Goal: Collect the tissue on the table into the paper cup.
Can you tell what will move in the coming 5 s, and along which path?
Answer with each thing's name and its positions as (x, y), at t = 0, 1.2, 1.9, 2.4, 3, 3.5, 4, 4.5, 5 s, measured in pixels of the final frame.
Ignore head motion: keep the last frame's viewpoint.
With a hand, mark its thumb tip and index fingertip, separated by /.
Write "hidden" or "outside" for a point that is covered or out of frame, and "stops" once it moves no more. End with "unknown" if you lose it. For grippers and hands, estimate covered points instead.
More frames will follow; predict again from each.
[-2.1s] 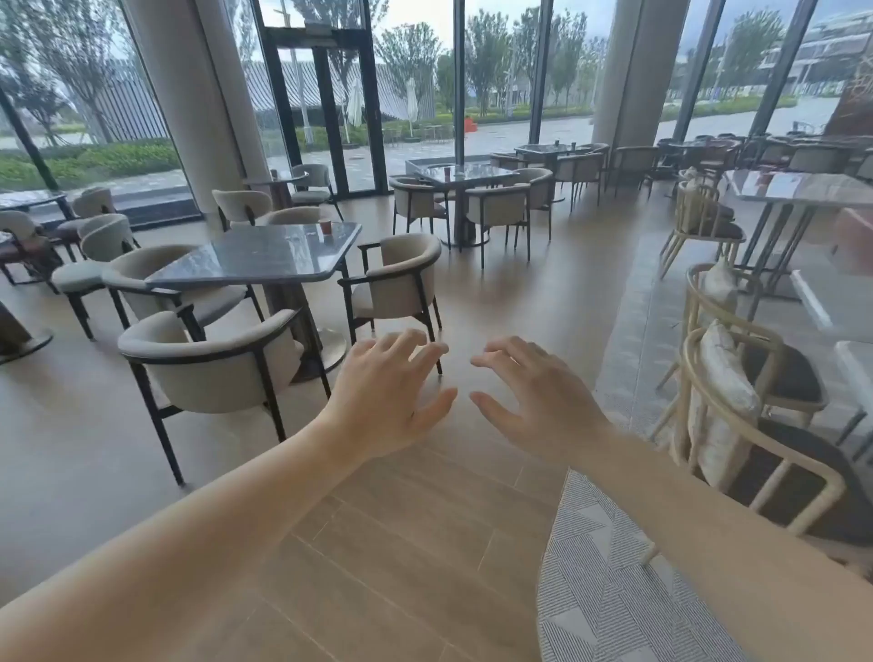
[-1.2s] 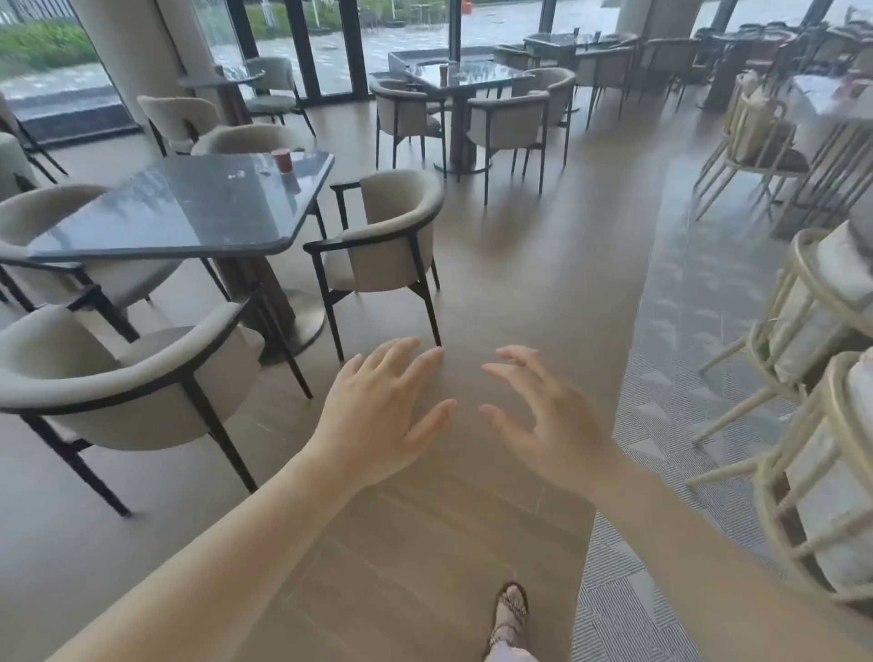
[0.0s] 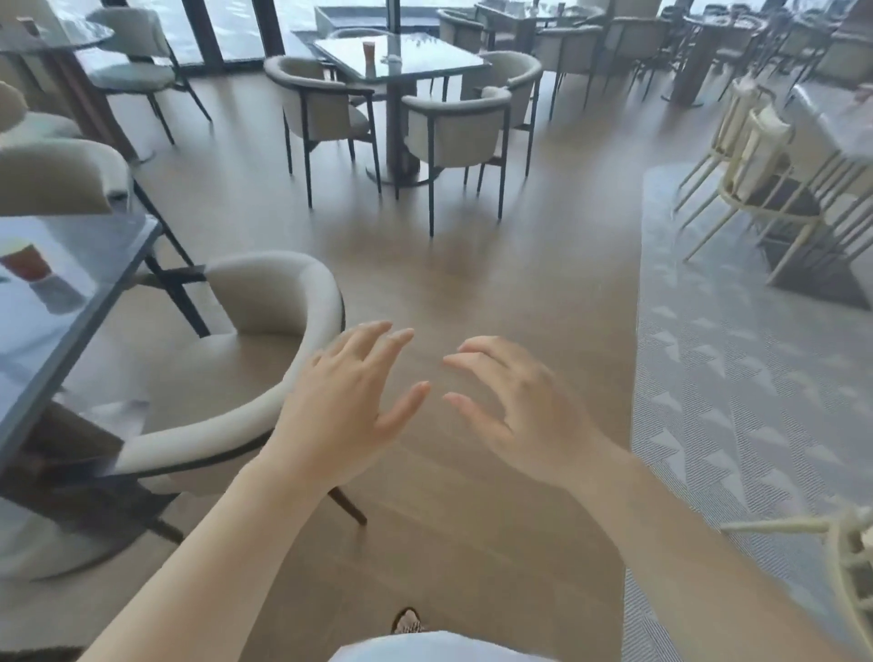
red paper cup: (23, 261) (23, 261) (23, 261) (23, 261) (23, 261) (14, 261) outside outside outside
left hand: (427, 382)/(410, 327) (386, 104)/(375, 95) (226, 77)/(205, 76) (148, 96)/(128, 106) (51, 153)/(31, 161) (19, 218)/(1, 226) outside outside outside
right hand: (450, 392)/(448, 360) (393, 94)/(388, 99) (221, 66)/(213, 73) (128, 80)/(123, 94) (41, 140)/(32, 154) (0, 196)/outside outside outside outside

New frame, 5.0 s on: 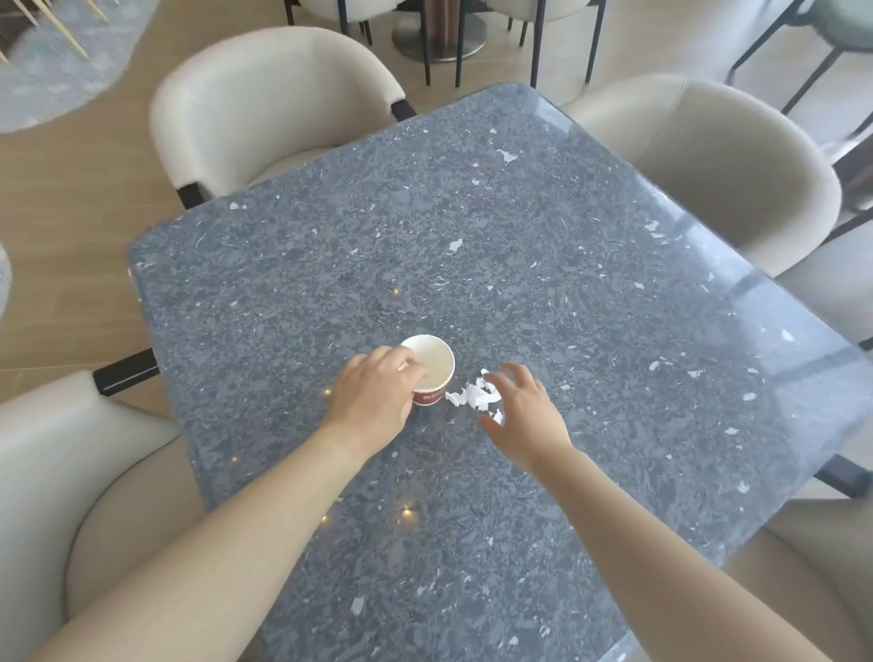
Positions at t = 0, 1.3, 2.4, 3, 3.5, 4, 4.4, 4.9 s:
red paper cup: (427, 369) (426, 398) (432, 394) (438, 392) (434, 397) (429, 399) stops
torn white tissue piece: (479, 396) (420, 381) hidden hidden hidden hidden hidden hidden
small white tissue scraps: (480, 400) (424, 383) (459, 408) (464, 405) (468, 403) (463, 408) (440, 373) hidden
left hand: (408, 387)/(420, 372) (404, 420)/(410, 404) (428, 425)/(420, 369) (450, 417)/(424, 351) (437, 431)/(421, 363) (411, 425)/(411, 420) (411, 427)/(413, 408) (393, 434)/(398, 412)
right hand: (482, 413)/(486, 373) (440, 386)/(437, 380) (481, 415)/(473, 379) (476, 394)/(442, 346) (465, 412)/(465, 389) (461, 413)/(460, 405) (449, 378)/(447, 379) (458, 433)/(426, 421)

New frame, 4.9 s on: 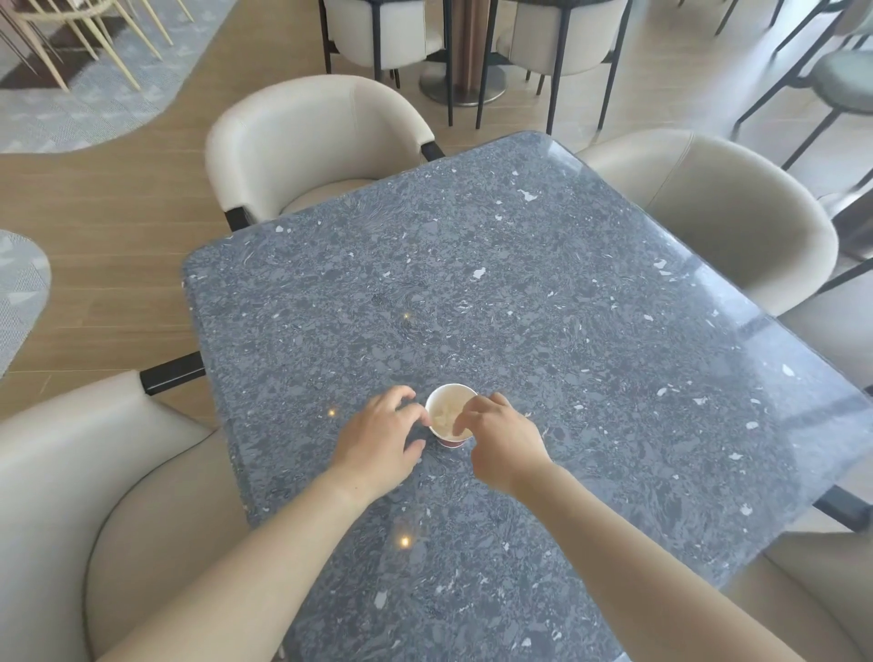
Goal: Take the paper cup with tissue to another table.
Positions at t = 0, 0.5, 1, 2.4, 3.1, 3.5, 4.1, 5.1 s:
red paper cup: (450, 414) (468, 444) outside hidden hidden hidden outside outside
left hand: (423, 437)/(428, 417) (439, 453)/(449, 430) outside unknown
right hand: (481, 440)/(452, 428) (490, 456)/(475, 447) outside unknown

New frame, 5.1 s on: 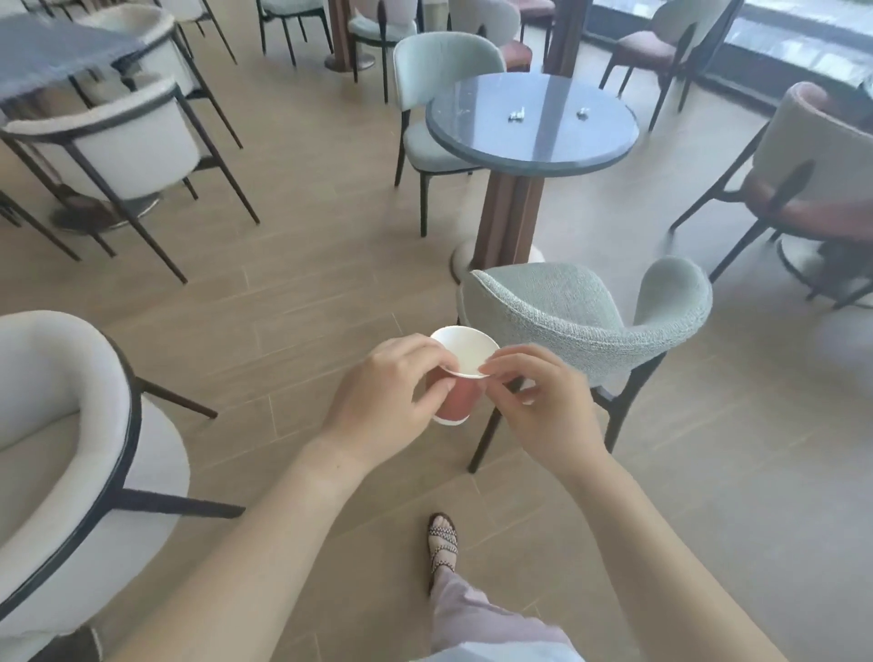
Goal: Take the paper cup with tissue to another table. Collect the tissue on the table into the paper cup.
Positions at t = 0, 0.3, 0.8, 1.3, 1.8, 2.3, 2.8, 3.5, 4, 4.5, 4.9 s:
red paper cup: (460, 373) (424, 219) (396, 108) (424, 53) (465, 35) (491, 48) (496, 76) (498, 70) (499, 86) (506, 85) (505, 82)
twisted white tissue: (517, 116) (517, 116) (517, 116) (517, 116) (517, 116) (517, 116) (517, 116) (517, 116) (518, 116) (517, 128) (527, 90)
left hand: (446, 384)/(454, 375) (410, 233)/(416, 226) (386, 115)/(389, 113) (414, 59)/(418, 56) (459, 37)/(460, 36) (482, 46)/(487, 48) (478, 66)/(491, 67) (501, 66)/(508, 68) (502, 79)/(507, 82) stops
right hand: (486, 383)/(479, 374) (439, 235)/(434, 229) (407, 116)/(401, 113) (429, 64)/(428, 59) (471, 46)/(468, 41) (491, 59)/(490, 55) (492, 79)/(492, 80) (511, 81)/(514, 82) (511, 103)/(517, 103) (517, 114)/(515, 116) (523, 78)/(523, 73)

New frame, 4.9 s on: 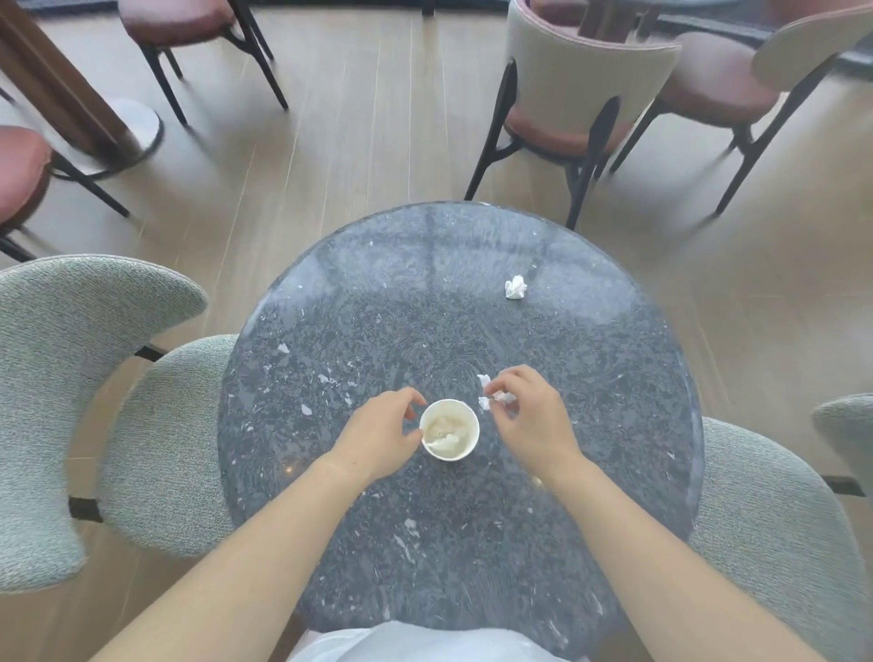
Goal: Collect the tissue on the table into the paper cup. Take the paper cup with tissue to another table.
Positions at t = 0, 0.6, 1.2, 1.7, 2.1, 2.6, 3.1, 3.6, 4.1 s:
red paper cup: (449, 430) (449, 431) (480, 331) (486, 287) (494, 314) (499, 334) (471, 397) (552, 512) outside
twisted white tissue: (494, 394) (445, 441) hidden hidden hidden hidden hidden hidden hidden
crumpled white tissue ball: (516, 288) (516, 288) (516, 288) (515, 304) (513, 285) (496, 340) hidden hidden hidden
left hand: (423, 425)/(424, 400) (445, 467)/(450, 399) (487, 356)/(473, 303) (494, 309)/(481, 263) (502, 338)/(495, 293) (518, 360)/(498, 302) (472, 442)/(478, 367) (523, 528)/(521, 527) outside
right hand: (495, 401)/(487, 396) (475, 425)/(466, 416) (525, 324)/(515, 318) (517, 303)/(508, 295) (511, 288)/(508, 276) (524, 347)/(514, 334) (484, 435)/(486, 429) (557, 560)/(561, 558) outside

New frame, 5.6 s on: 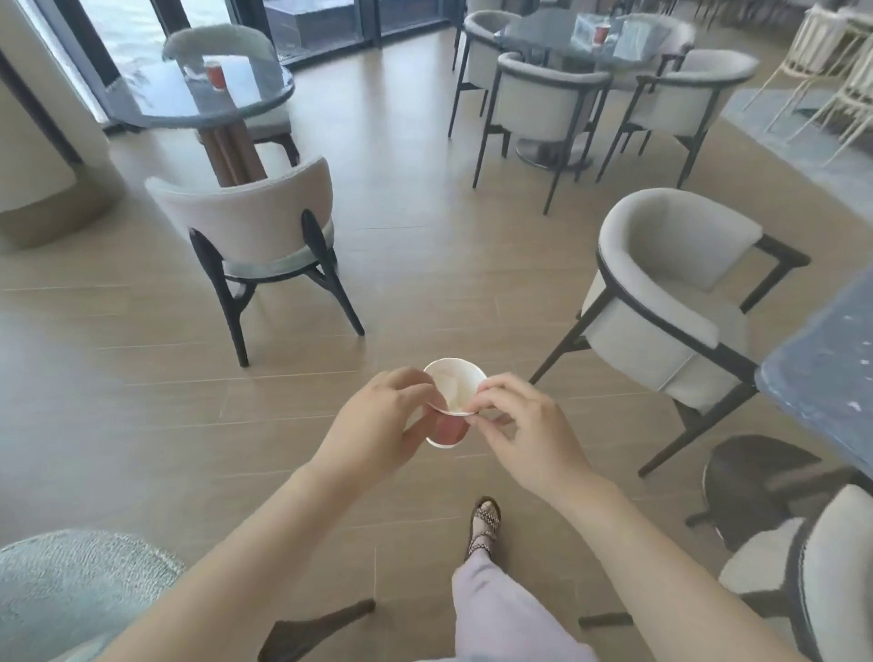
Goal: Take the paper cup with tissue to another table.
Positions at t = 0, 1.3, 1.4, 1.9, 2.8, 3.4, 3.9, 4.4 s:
red paper cup: (452, 400) (414, 53) (411, 49) (381, 18) (274, 17) (229, 33) (216, 47) (215, 60)
left hand: (433, 416)/(440, 410) (407, 57)/(410, 54) (404, 54)/(406, 50) (377, 26)/(379, 21) (278, 19)/(276, 18) (235, 38)/(231, 37) (220, 48)/(218, 47) (220, 64)/(200, 61)
right hand: (469, 417)/(466, 414) (423, 54)/(420, 52) (419, 49)/(416, 47) (388, 18)/(387, 17) (286, 24)/(283, 21) (235, 33)/(234, 35) (225, 51)/(224, 53) (224, 59)/(224, 61)

